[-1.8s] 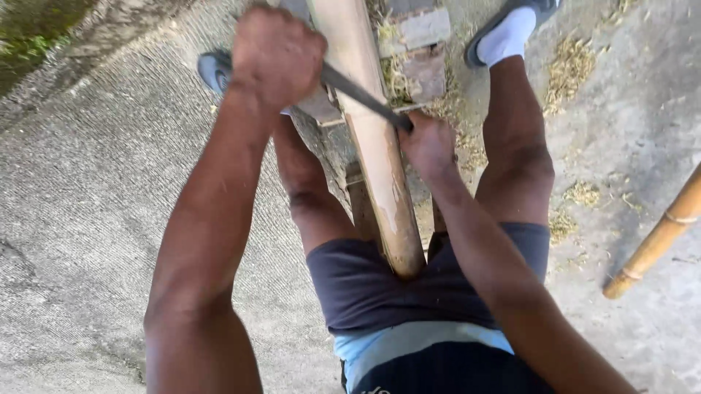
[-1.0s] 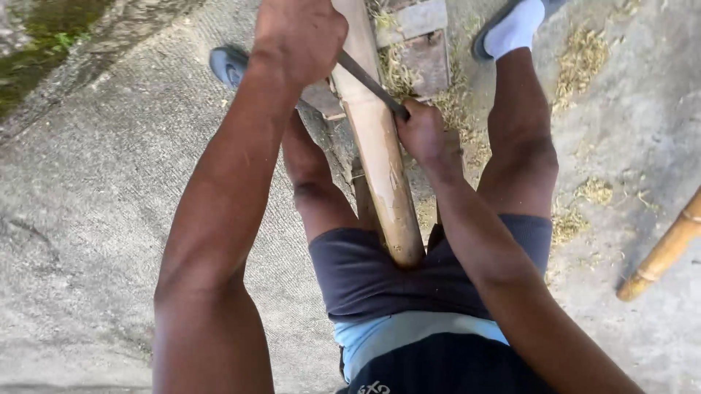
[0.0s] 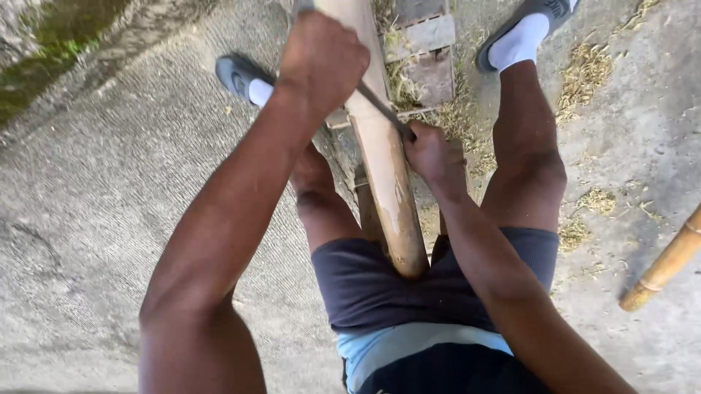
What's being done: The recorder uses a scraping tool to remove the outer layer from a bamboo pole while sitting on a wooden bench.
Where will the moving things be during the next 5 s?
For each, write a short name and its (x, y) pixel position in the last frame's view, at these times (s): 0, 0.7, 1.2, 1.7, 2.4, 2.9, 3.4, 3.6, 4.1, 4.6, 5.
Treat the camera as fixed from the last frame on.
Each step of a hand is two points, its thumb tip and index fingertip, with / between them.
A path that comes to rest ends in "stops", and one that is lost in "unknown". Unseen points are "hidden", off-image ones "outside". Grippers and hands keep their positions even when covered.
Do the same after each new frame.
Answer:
long metal scraping knife: (380, 106) (376, 105) (383, 79) (407, 164) (411, 85) (434, 195) (423, 126) (406, 81) (403, 70) (402, 90) (407, 96)
left hand: (340, 62)/(338, 68) (334, 58)/(333, 63) (336, 34)/(336, 36) (346, 170)/(344, 165) (342, 92)/(341, 90) (382, 201)/(377, 196) (383, 153)/(379, 150) (377, 118)/(374, 123) (381, 120)/(381, 125) (387, 124)/(385, 128) (392, 128)/(390, 128)
right hand: (403, 131)/(407, 136) (401, 124)/(406, 134) (407, 106)/(411, 112) (458, 148)/(458, 142) (466, 77)/(471, 70) (483, 181)/(485, 181) (459, 98)/(480, 94) (432, 40)/(449, 30) (415, 18)/(433, 9) (414, 21)/(431, 20) (412, 42)/(428, 35)

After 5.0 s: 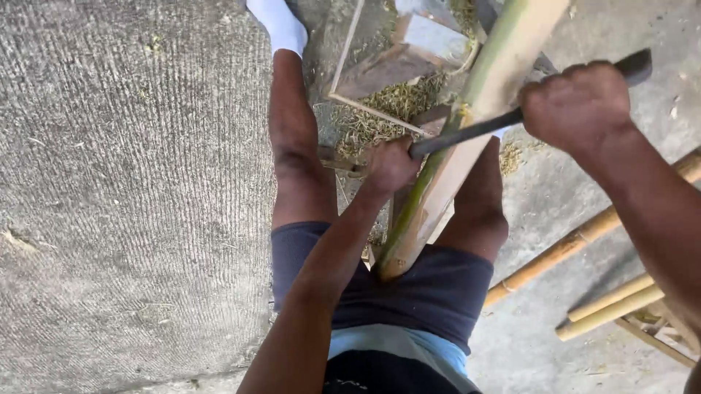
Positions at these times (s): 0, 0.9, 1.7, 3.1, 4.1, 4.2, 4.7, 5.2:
long metal scraping knife: (473, 131) (453, 188) (461, 171) (481, 111) (471, 135) (458, 180) (469, 158) (458, 187)
left hand: (417, 142)/(410, 140) (404, 190)/(398, 185) (409, 166)/(400, 167) (421, 130)/(414, 130) (414, 145)/(410, 142) (405, 179)/(403, 173) (411, 162)/(404, 155) (402, 178)/(395, 173)
right hand: (542, 103)/(556, 108) (508, 156)/(520, 171) (532, 139)/(544, 160) (548, 91)/(555, 101) (537, 115)/(547, 129) (517, 161)/(527, 171) (535, 141)/(549, 162) (516, 177)/(527, 186)

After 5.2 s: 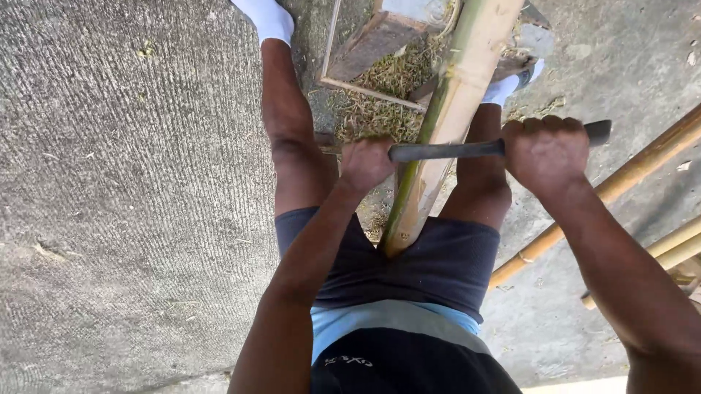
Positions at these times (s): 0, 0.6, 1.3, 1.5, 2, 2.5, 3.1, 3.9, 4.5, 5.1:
long metal scraping knife: (453, 151) (464, 83) (424, 211) (435, 186) (466, 59) (443, 104) (422, 195) (461, 142) (429, 196) (430, 200)
left hand: (397, 149)/(390, 146) (399, 89)/(397, 88) (378, 208)/(376, 186) (399, 196)/(390, 178) (445, 55)/(424, 26) (432, 104)/(401, 89) (409, 196)/(387, 180) (448, 143)/(425, 122) (417, 203)/(396, 182) (420, 206)/(398, 185)
right hand: (512, 132)/(524, 140) (537, 69)/(543, 81) (443, 226)/(457, 216) (450, 193)/(457, 191) (467, 67)/(483, 73) (447, 114)/(460, 116) (427, 204)/(440, 200) (462, 153)/(473, 152) (434, 206)/(443, 203) (434, 211)/(439, 205)

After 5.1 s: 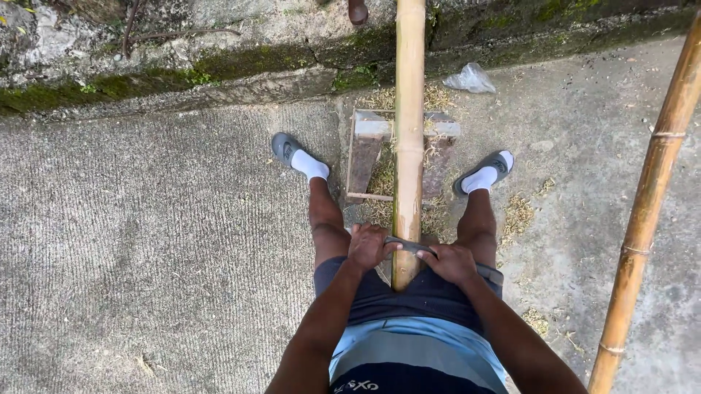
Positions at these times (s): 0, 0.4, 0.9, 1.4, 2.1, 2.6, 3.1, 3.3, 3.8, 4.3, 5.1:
long metal scraping knife: (414, 247) (412, 197) (406, 186) (414, 261) (414, 180) (415, 174) (418, 222) (419, 250) (426, 170) (421, 185) (420, 191)
left hand: (402, 248)/(386, 240) (396, 198)/(381, 195) (382, 187)/(368, 181) (387, 259)/(372, 254) (397, 180)/(385, 177) (398, 172)/(385, 166) (400, 221)/(387, 217) (400, 248)/(387, 244) (407, 169)/(396, 162) (406, 185)/(392, 178) (406, 189)/(392, 182)
right hand: (419, 254)/(430, 256) (416, 201)/(426, 204) (412, 192)/(423, 195) (420, 266)/(433, 266) (414, 187)/(426, 190) (411, 180)/(426, 182) (415, 229)/(431, 232) (417, 254)/(432, 257) (419, 172)/(435, 178) (416, 190)/(431, 196) (413, 195)/(433, 204)

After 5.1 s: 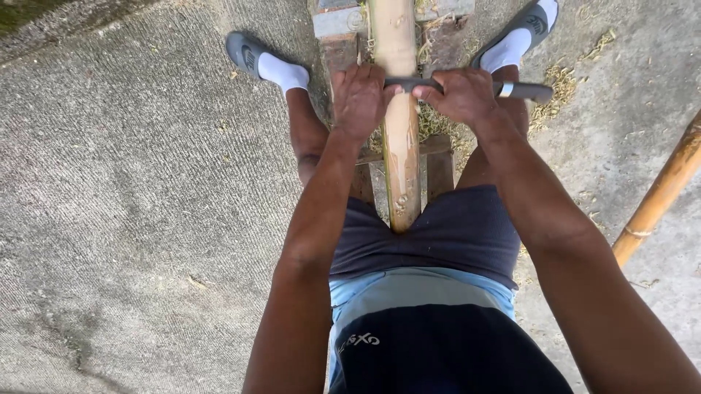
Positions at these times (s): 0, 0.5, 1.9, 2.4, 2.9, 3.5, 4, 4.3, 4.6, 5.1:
long metal scraping knife: (423, 84) (428, 176) (429, 84) (422, 91) (426, 93) (424, 103) (429, 144) (431, 114) outside outside
pale scraped bamboo pole: (396, 66) (396, 66) (396, 66) (396, 66) (396, 66) (396, 66) (396, 66) (396, 66) (400, 32) (408, 38)
left hand: (401, 89)/(381, 78) (408, 181)/(394, 169) (399, 93)/(382, 83) (394, 97)/(380, 86) (398, 95)/(382, 86) (402, 107)/(386, 99) (406, 147)/(389, 137) (409, 116)/(387, 81) (435, 78)/(371, 58) (434, 92)/(402, 65)
right hand: (413, 93)/(443, 97) (423, 183)/(442, 176) (415, 96)/(441, 96) (413, 104)/(442, 106) (413, 100)/(436, 96) (418, 109)/(442, 110) (421, 149)/(442, 145) (427, 120)/(450, 124) outside outside

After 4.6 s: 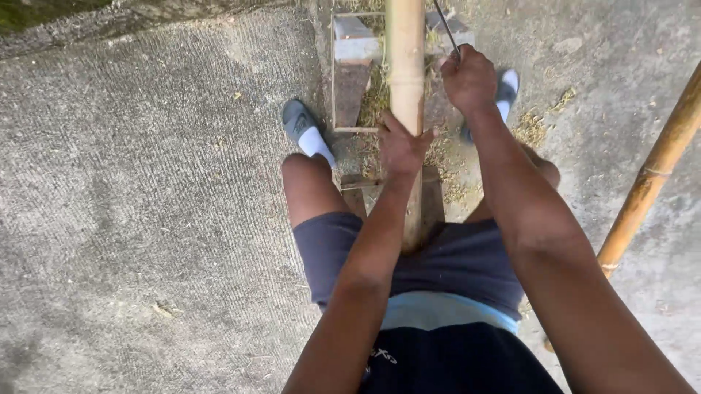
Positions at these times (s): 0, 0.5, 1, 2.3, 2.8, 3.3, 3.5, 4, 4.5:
long metal scraping knife: (445, 24) (435, 13) (410, 28) (434, 84) (426, 76) (417, 129) (422, 109) (422, 123) (418, 129)
pale scraped bamboo pole: (406, 90) (413, 92) (414, 101) (417, 111) stops
left hand: (434, 131)/(379, 109) (433, 142)/(405, 117) (422, 146)/(411, 126) (396, 85)/(376, 74) (402, 74)/(378, 56) (373, 108)/(374, 89) (374, 82)/(376, 58) (370, 89)/(383, 46) (364, 95)/(372, 53)
right hand: (446, 62)/(455, 58) (413, 52)/(438, 36) (431, 53)/(442, 55) (458, 105)/(476, 109) (449, 103)/(468, 113) (451, 150)/(463, 148) (451, 134)/(463, 138) (453, 148)/(461, 150) (450, 150)/(459, 149)

